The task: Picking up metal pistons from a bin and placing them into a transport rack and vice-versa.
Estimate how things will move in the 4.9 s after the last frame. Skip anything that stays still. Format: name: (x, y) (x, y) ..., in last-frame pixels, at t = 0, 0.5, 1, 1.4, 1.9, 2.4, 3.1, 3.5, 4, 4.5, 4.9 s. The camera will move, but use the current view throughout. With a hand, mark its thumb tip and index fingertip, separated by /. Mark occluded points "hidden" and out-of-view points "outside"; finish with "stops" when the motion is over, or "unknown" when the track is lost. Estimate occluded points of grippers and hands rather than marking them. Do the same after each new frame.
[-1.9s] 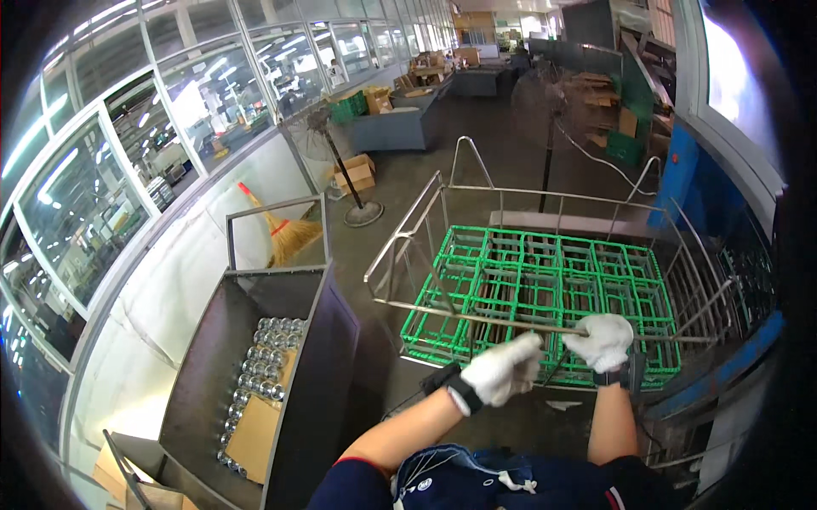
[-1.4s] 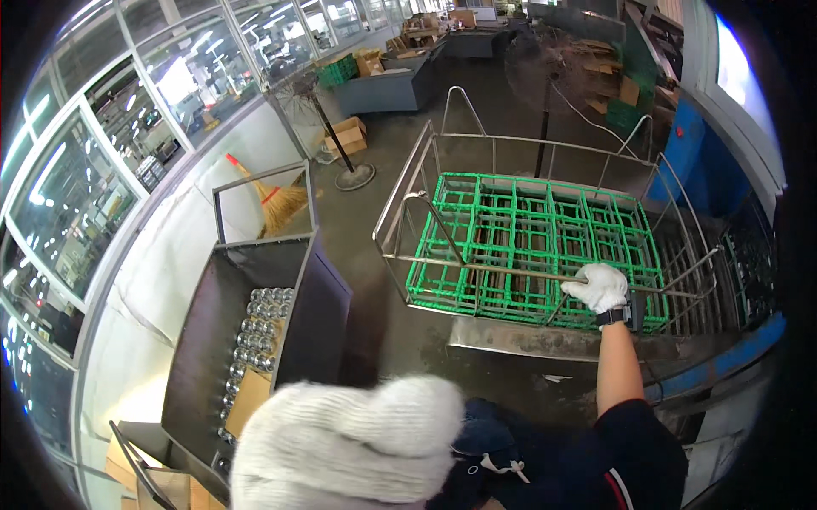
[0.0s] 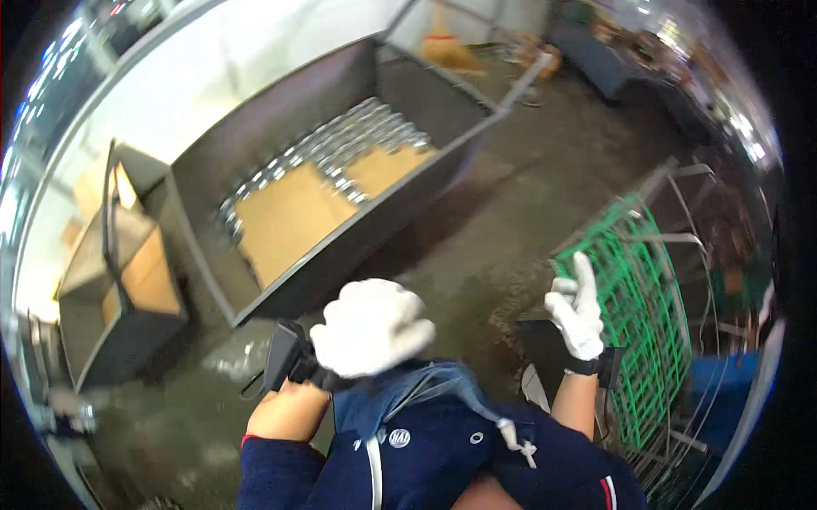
silver metal piston: hidden (410, 147) (410, 147) (410, 147) (410, 147) (415, 152) (420, 159) (408, 115) (579, 281) (705, 373) (675, 351)
silver metal piston: hidden (398, 137) (398, 137) (398, 137) (398, 137) (402, 150) (411, 174) (391, 142) (537, 286) (692, 368) (663, 343)
silver metal piston: hidden hidden hidden (355, 145) (355, 145) (354, 161) (403, 173) (349, 189) (395, 216) (550, 184) (690, 215)
silver metal piston: hidden hidden hidden (344, 134) (344, 134) (340, 148) (379, 153) (336, 171) (425, 166) (537, 170) (671, 188)
left hand: (422, 336)/(408, 320) (240, 331)/(237, 335) (250, 271)/(240, 272) (300, 236)/(284, 234) (330, 189)/(314, 188) (351, 162)/(351, 164) (394, 184)/(388, 187) (337, 200)/(326, 201) (378, 210)/(372, 205) (548, 173)/(537, 160) (684, 208)/(675, 187)
right hand: (550, 302)/(580, 260) (373, 220)/(371, 179) (373, 205)/(379, 197) (434, 160)/(433, 149) (416, 150)/(411, 148) (403, 160)/(402, 156) (414, 175)/(417, 174) (398, 139)/(397, 135) (550, 294)/(553, 285) (699, 373)/(702, 365) (665, 336)/(664, 351)

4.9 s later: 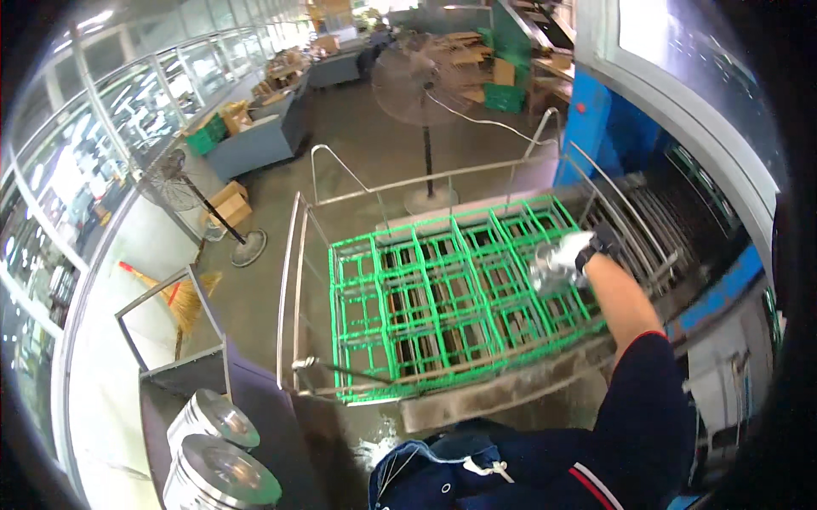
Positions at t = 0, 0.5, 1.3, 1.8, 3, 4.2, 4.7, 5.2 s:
silver metal piston: (550, 272) (549, 276) (537, 268) (529, 263) stops
silver metal piston: (223, 482) (455, 286) (505, 275) (486, 277) stops
silver metal piston: (213, 425) (417, 243) (453, 281) (451, 279) hidden hidden hidden hidden
silver metal piston: (229, 453) (229, 453) (229, 453) (229, 453) (229, 453) (229, 453) (248, 460) (247, 455)
left hand: (234, 432)/(215, 408) (441, 273)/(418, 249) (486, 281)/(467, 296) (493, 297)/(476, 288) outside (235, 482)/(231, 487) (243, 459)/(243, 459) (242, 455)/(250, 455)
right hand: (542, 266)/(564, 264) (540, 268)/(551, 266) (499, 270)/(495, 272) (497, 295)/(507, 289) (260, 499)/(264, 475) (241, 417)/(240, 417) stops

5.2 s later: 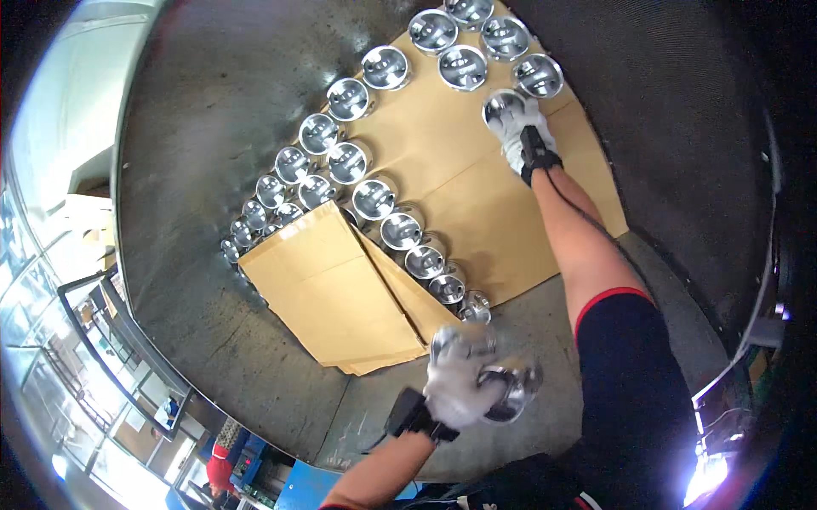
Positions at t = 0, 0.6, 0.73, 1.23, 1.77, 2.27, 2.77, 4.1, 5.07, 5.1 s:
silver metal piston: hidden (535, 411) outside outside outside hidden hidden (630, 500) stops
silver metal piston: (504, 111) (471, 437) outside outside outside (635, 489) (652, 451) (638, 495) stops
silver metal piston: (507, 389) (375, 502) outside outside outside outside outside (646, 491) outside outside
silver metal piston: (460, 347) (340, 498) outside hidden hidden hidden outside (665, 461) outside outside
left hand: (503, 378)/(500, 350) (364, 496)/(339, 476) outside/(339, 495) outside outside outside outside (641, 484)/(649, 474) outside outside
right hand: (516, 131)/(508, 120) (513, 428)/(536, 414) outside/(514, 509) outside outside (633, 493)/(633, 491) (656, 457)/(661, 451) (642, 485)/(636, 477) outside outside

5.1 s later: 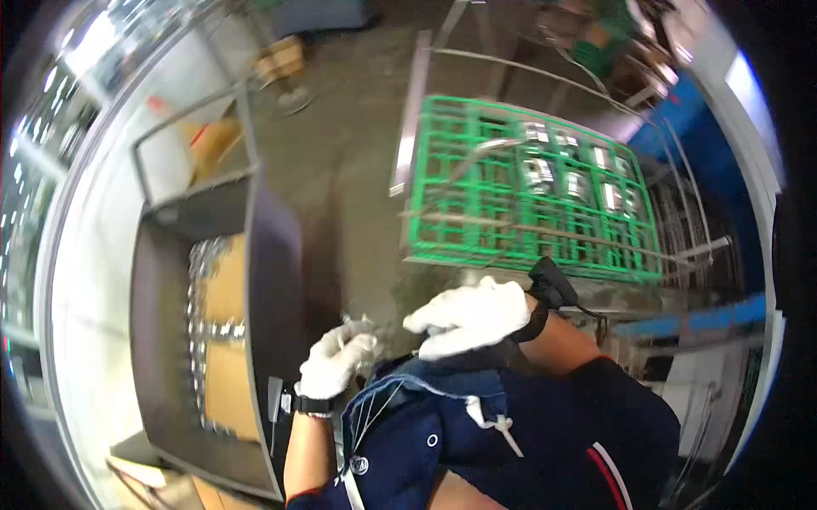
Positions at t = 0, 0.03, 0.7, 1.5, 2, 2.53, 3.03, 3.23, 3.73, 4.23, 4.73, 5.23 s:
silver metal piston: hidden hidden (215, 247) (215, 247) (225, 248) (236, 249) (246, 250) (257, 262) (203, 278) (363, 243) (642, 192) (632, 258)
silver metal piston: hidden hidden (202, 249) (202, 249) (215, 254) (213, 252) (249, 268) (255, 280) (210, 289) (339, 321) (624, 172) (611, 252)
silver metal piston: hidden hidden (201, 269) (201, 269) (201, 269) (217, 276) (236, 302) (225, 326) (219, 376) (273, 377) (368, 321) (491, 291)
silver metal piston: hidden hidden (190, 289) (190, 289) (190, 291) (209, 298) (226, 331) (221, 360) (228, 403) (260, 399) (331, 354) (442, 275)
left hand: (380, 342)/(378, 334) (360, 349)/(361, 339) (250, 393)/(255, 395) (223, 358)/(225, 376) (210, 286)/(202, 292) (224, 288)/(222, 299) (238, 315)/(247, 319) (231, 337)/(243, 342) (232, 392)/(237, 393) (274, 394)/(275, 385) (345, 337)/(343, 322) (439, 301)/(427, 279)
right hand: (431, 356)/(419, 324) (416, 358)/(405, 323) (234, 272)/(225, 251) (224, 247)/(220, 249) (228, 260)/(225, 261) (220, 260)/(215, 261) (253, 264)/(252, 261) (268, 273)/(270, 270) (225, 279)/(216, 277) (367, 300)/(358, 295) (643, 185)/(634, 172) (616, 254)/(621, 253)

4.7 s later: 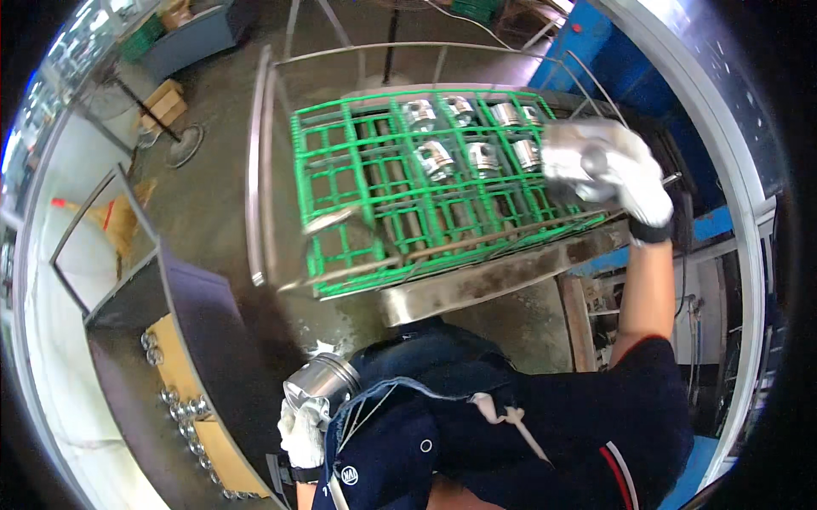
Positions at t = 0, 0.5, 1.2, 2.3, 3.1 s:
silver metal piston: (594, 166) (579, 206) hidden hidden hidden
silver metal piston: (572, 156) (556, 208) hidden (525, 173) hidden
silver metal piston: (322, 386) (432, 341) (509, 173) (501, 230) hidden
silver metal piston: (303, 429) (370, 337) hidden (454, 239) hidden
left hand: (308, 405)/(300, 388) (380, 372)/(360, 345) (505, 172)/(482, 188) (445, 315)/(438, 316) (285, 452)/(280, 456)
right hand: (593, 155)/(576, 137) (562, 205)/(566, 201) (559, 184)/(530, 159) (609, 230)/(585, 240) (195, 323)/(183, 276)

